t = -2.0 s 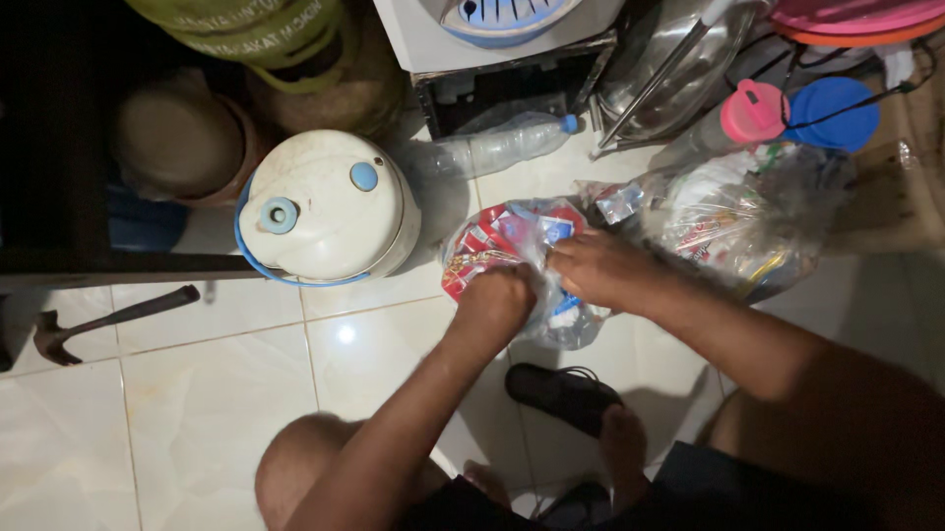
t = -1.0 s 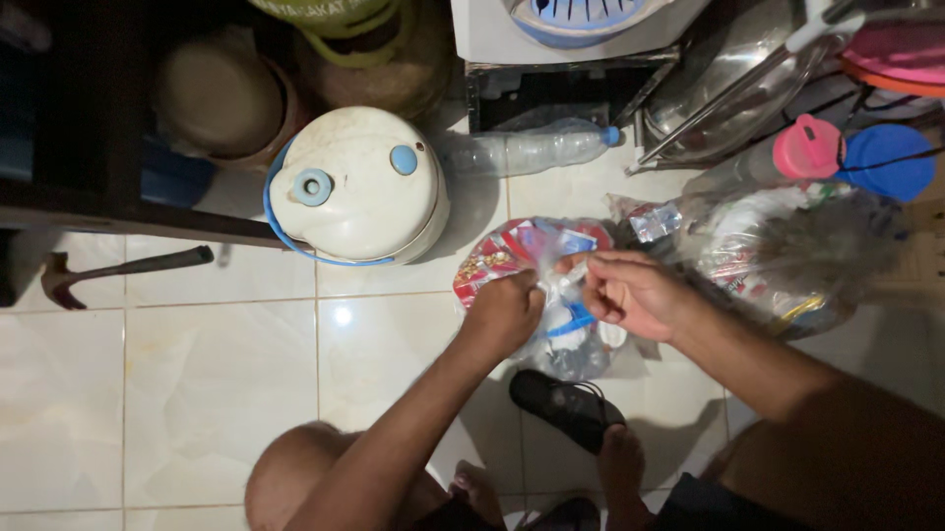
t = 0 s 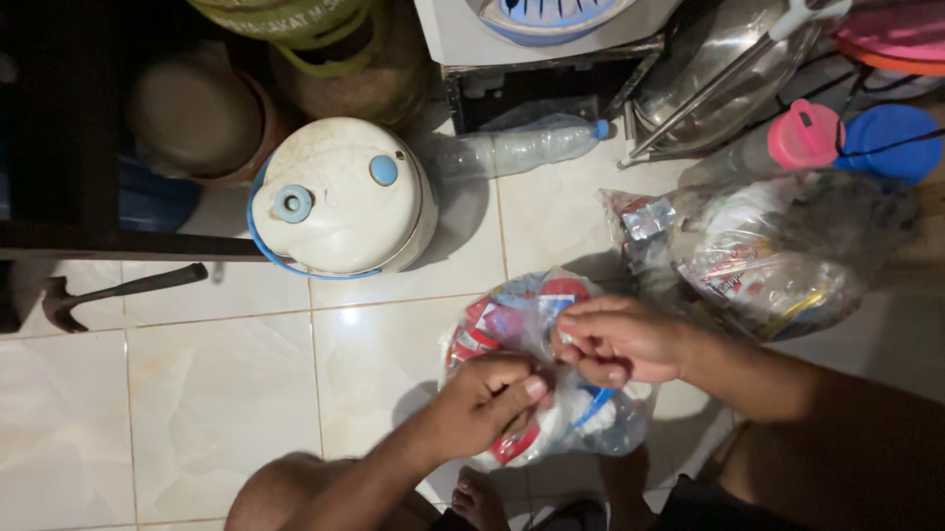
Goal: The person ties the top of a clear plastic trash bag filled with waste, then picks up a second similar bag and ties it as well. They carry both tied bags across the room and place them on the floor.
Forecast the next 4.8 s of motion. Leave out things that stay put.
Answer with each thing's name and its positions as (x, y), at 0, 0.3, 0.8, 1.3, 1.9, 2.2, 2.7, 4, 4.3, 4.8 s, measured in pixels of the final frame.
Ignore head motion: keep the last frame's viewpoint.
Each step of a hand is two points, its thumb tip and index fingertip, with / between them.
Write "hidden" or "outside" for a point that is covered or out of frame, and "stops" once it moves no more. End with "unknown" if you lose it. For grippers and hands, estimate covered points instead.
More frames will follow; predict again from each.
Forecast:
clear trash bag with red wrappers: (549, 369) (527, 365) (528, 329) (524, 306) (525, 299) (531, 303) (538, 301) (530, 317) stops
left hand: (545, 381)/(542, 406) (532, 386)/(515, 397) (521, 359)/(519, 355) (548, 294)/(539, 297) (545, 295)/(537, 250) (547, 287)/(541, 260) (540, 259)/(537, 252) (544, 280)/(538, 266) (548, 282)/(546, 271) (547, 284)/(542, 274)
right hand: (570, 322)/(580, 347) (568, 355)/(584, 379) (565, 324)/(576, 335) (545, 306)/(542, 290) (543, 272)/(534, 267) (546, 273)/(541, 272) (565, 260)/(552, 245) (559, 267)/(555, 262) (561, 264)/(561, 261) (557, 288)/(554, 277)

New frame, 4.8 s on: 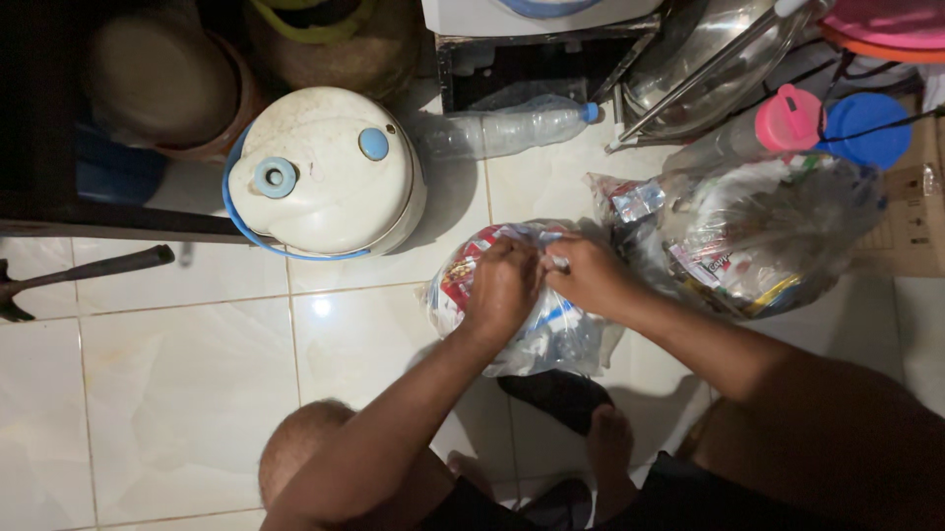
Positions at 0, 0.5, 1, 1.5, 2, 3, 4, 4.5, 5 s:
clear trash bag with red wrappers: (520, 298) (517, 319) (517, 313) (531, 267) (534, 269) (529, 270) (524, 278) (549, 275) (561, 267)
larger clear trash bag with white and yellow waste: (765, 236) (765, 236) (765, 236) (765, 236) (765, 236) (765, 236) (765, 236) (765, 236) (746, 241)
left hand: (541, 265)/(537, 255) (551, 296)/(544, 274) (540, 302)/(543, 290) (551, 283)/(556, 257) (546, 262)/(546, 254) (536, 282)/(544, 272) (522, 280)/(518, 267) (552, 295)/(540, 259) (585, 277)/(582, 247)
right hand: (550, 270)/(548, 259) (560, 287)/(561, 290) (563, 280)/(557, 279) (558, 258)/(554, 252) (562, 255)/(552, 235) (559, 264)/(547, 254) (574, 285)/(561, 278) (628, 263)/(626, 235) (766, 260)/(817, 220)

